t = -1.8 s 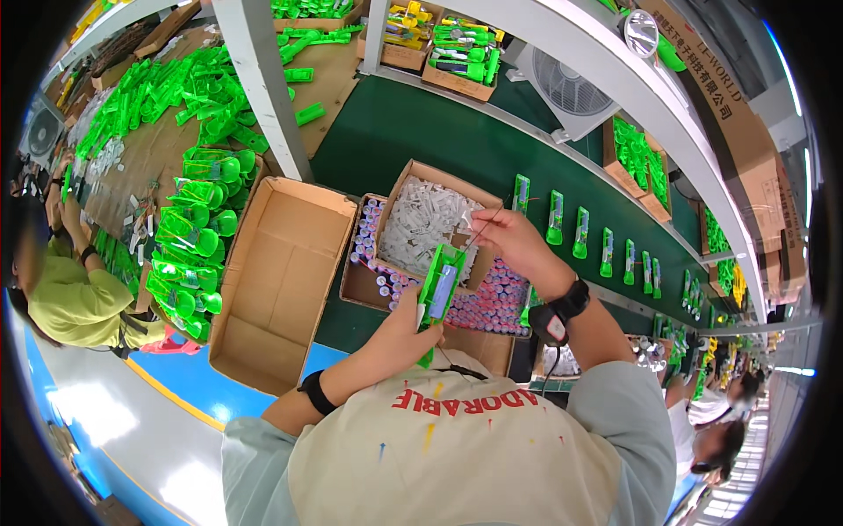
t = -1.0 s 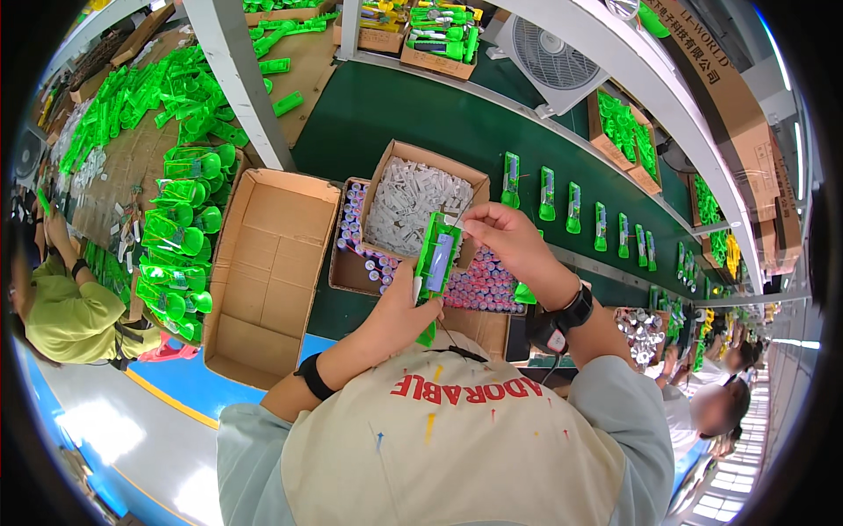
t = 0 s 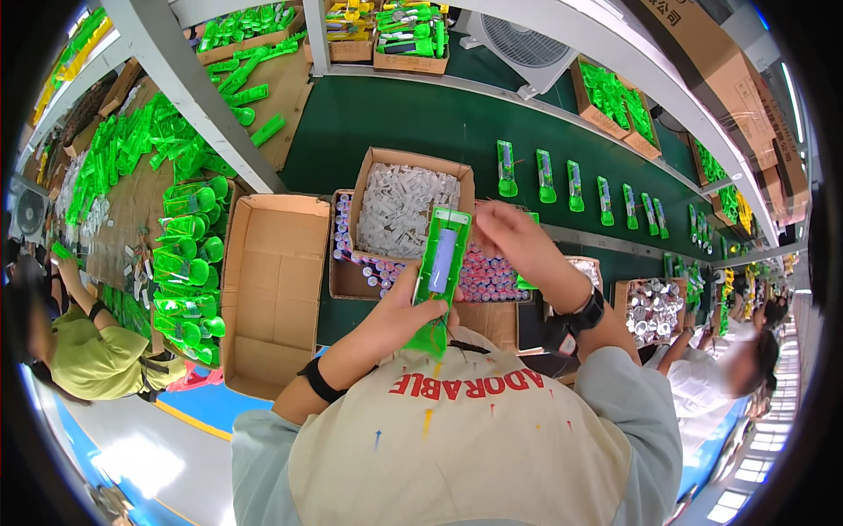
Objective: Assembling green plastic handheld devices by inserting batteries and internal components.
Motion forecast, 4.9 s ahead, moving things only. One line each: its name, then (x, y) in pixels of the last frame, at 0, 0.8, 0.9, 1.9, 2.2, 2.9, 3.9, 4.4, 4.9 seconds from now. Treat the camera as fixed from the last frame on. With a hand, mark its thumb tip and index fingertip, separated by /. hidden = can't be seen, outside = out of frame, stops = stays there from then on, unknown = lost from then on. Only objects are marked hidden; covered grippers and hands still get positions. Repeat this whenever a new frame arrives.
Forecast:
green plastic device housing: (440, 274) (567, 247) (570, 247) (455, 151) (465, 152) stops
green plastic device housing: (527, 272) (533, 240) (533, 238) (319, 304) (342, 289) (357, 307) (414, 336) (412, 344) (412, 342)
small white plastic clip: (452, 216) (581, 213) (584, 213) hidden hidden (427, 222) (436, 226) (426, 246) (417, 249)
left hand: (448, 310)/(449, 275) (527, 270)/(505, 251) (527, 269)/(506, 250) (342, 347)/(335, 333) (367, 324)/(358, 310) (386, 323)/(385, 301) (420, 342)/(417, 308) stops
right hand: (478, 217)/(468, 222) (561, 283)/(566, 289) (565, 283)/(570, 290) (468, 172)/(475, 174) (441, 211)/(440, 211) (427, 230)/(426, 222) (452, 243)/(449, 233) (448, 257)/(445, 245) (441, 261)/(439, 252)

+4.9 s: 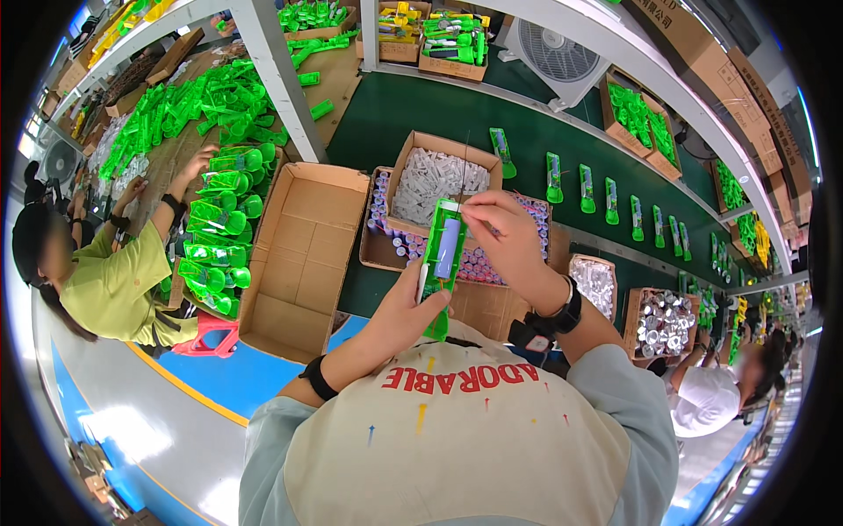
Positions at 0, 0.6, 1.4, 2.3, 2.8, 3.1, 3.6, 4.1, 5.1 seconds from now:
green plastic device housing: (441, 263) (407, 282) (434, 182) (479, 134) stops
empty cardboard tray: (304, 260) (304, 260) (304, 260) (305, 331) (222, 391) (185, 358) (208, 349) (180, 348) (159, 256)
cardboard tray of green housings: (228, 226) (228, 226) (228, 226) (228, 226) (228, 226) (228, 226) (239, 222) (242, 228) (272, 264)
left hand: (444, 295)/(444, 268) (437, 289)/(440, 273) (318, 293)/(312, 281) (315, 435)/(313, 428) (291, 479)/(285, 470) (252, 450)/(249, 440) (238, 442)/(234, 434) (219, 439)/(218, 431) (167, 360)/(169, 353)
right hand: (470, 220)/(469, 211) (456, 243)/(445, 228) (461, 214)/(468, 221) (494, 153)/(494, 155) (504, 142)/(505, 147) (414, 160)/(412, 164) (272, 243)/(274, 243) (277, 238)/(277, 239) (320, 278)/(318, 274)

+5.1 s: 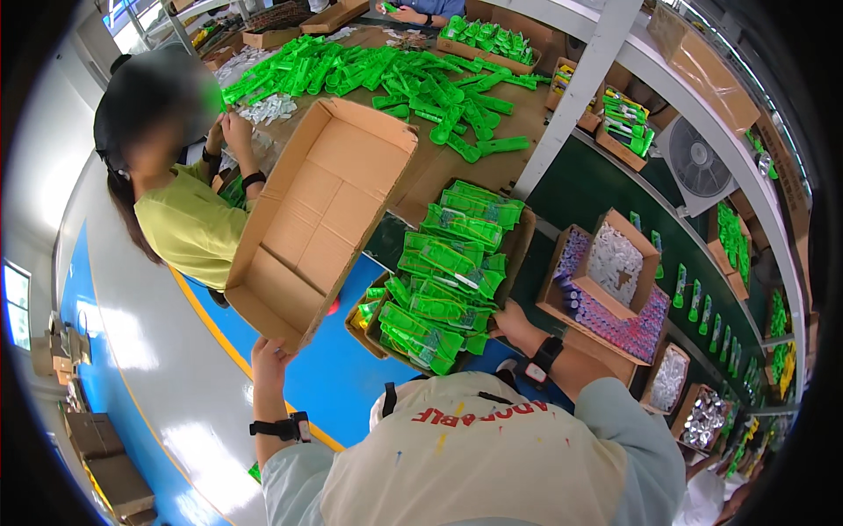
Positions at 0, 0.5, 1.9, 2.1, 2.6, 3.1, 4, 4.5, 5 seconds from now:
empty cardboard tray: (320, 221) (364, 233) (392, 198) stops
cardboard tray of green housings: (452, 279) (480, 278) (482, 273) (477, 279) stops
green plastic device housing: hidden hidden hidden hidden hidden hidden hidden (456, 332) (493, 364)
left hand: (278, 336)/(280, 327) (318, 310)/(320, 306) (390, 345)/(404, 351) (373, 377)/(375, 382) (369, 386)/(364, 389) (366, 403)/(364, 403) (484, 411)/(490, 413) (463, 409)/(466, 408) (479, 383)/(488, 353)
right hand: (489, 306)/(483, 301) (511, 316)/(507, 315) (535, 433)/(538, 424) (519, 431)/(520, 424) (506, 431)/(506, 425) (510, 437)/(510, 432) (559, 397)/(558, 394) (469, 344)/(477, 326) (513, 390)/(519, 384)

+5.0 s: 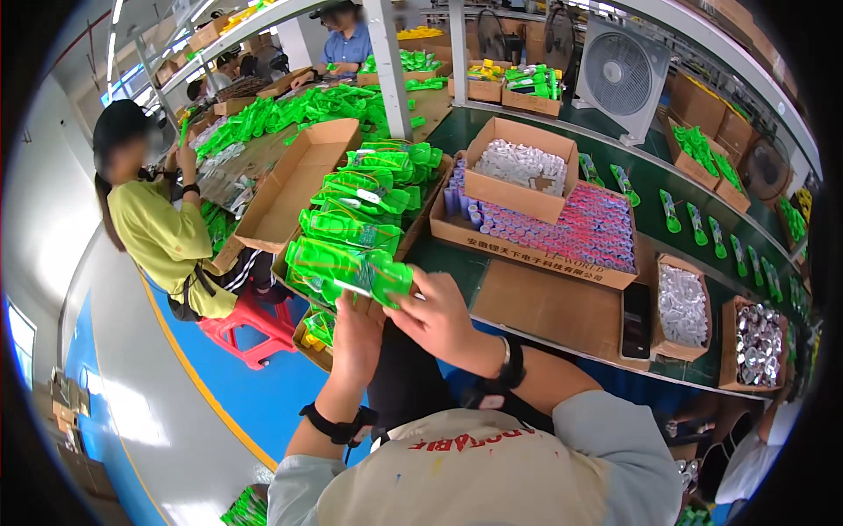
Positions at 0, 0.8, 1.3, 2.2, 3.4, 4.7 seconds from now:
green plastic device housing: (350, 270) (447, 260) (459, 255) (469, 242) (476, 256) (597, 229)
purple cylindrical battery: hidden hidden (539, 207) (503, 264) (495, 255) (600, 213)
left hand: (337, 298)/(361, 276) (437, 269)/(453, 263) (452, 267)/(463, 262) (467, 266)/(462, 244) (482, 284)/(481, 262) (371, 268)/(368, 262)
right hand: (391, 313)/(392, 297) (475, 232)/(475, 231) (547, 229)/(535, 226) (480, 268)/(485, 267) (489, 271)/(495, 263) (594, 222)/(598, 223)

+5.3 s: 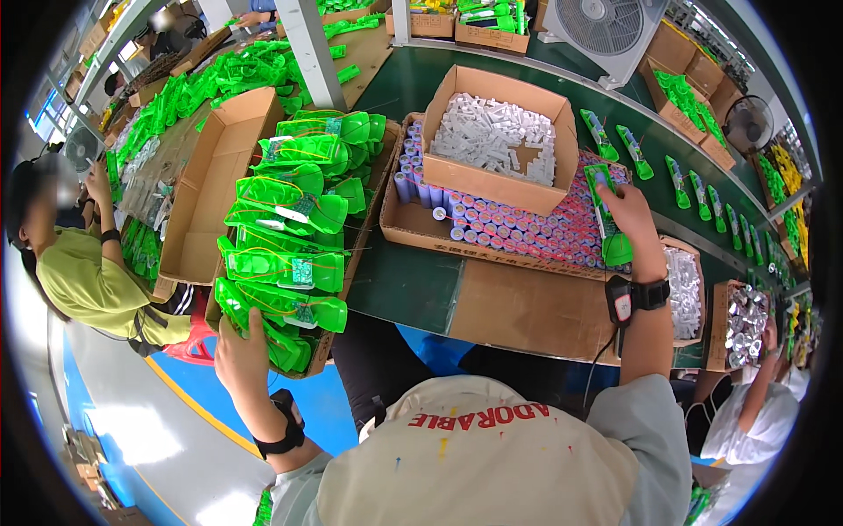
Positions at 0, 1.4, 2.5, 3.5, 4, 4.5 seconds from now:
green plastic device housing: (261, 326) (265, 308) (417, 266) (420, 266) (413, 262) (394, 256)
purple cylindrical battery: hidden (514, 227) (461, 266) (466, 276) (468, 276) (444, 310)
left hand: (253, 312)/(228, 319) (262, 313)/(263, 289) (428, 297)/(413, 260) (431, 304)/(411, 264) (424, 296)/(408, 260) (410, 276)/(404, 248)
right hand: (600, 188)/(611, 203) (518, 228)/(510, 219) (430, 265)/(433, 267) (439, 265)/(443, 262) (430, 279)/(436, 279) (427, 303)/(433, 297)

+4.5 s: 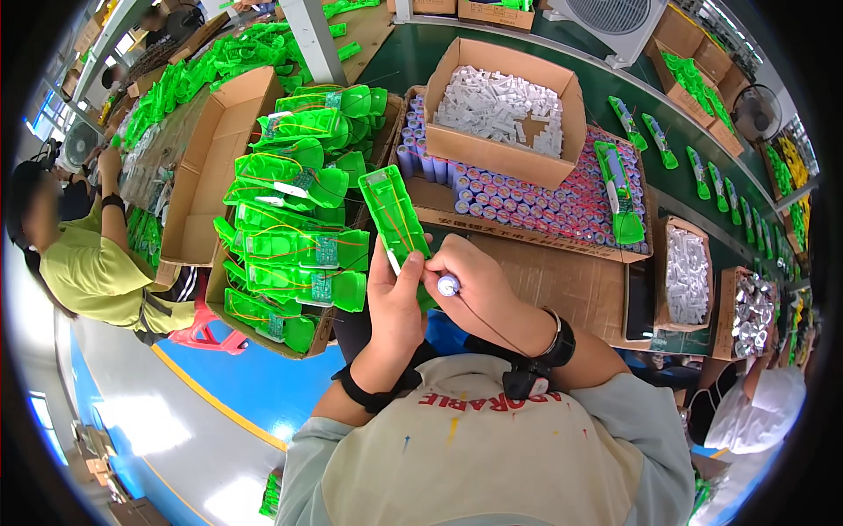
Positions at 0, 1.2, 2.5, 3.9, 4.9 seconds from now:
green plastic device housing: (398, 230) (444, 253) (599, 197) stops
purple cylindrical battery: (449, 285) (449, 245) (595, 172) stops
green plastic device housing: hidden hidden (264, 311) (234, 321) (394, 232)
purple cylindrical battery: hidden hidden hidden (529, 190) (434, 299)
left hand: (414, 250)/(408, 222) (469, 295)/(438, 242) (252, 314)/(233, 301) (210, 328)/(221, 296) (397, 252)/(402, 223)
right hand: (431, 278)/(438, 272) (445, 245)/(442, 225) (467, 213)/(466, 212) (530, 190)/(519, 185) (425, 290)/(431, 286)

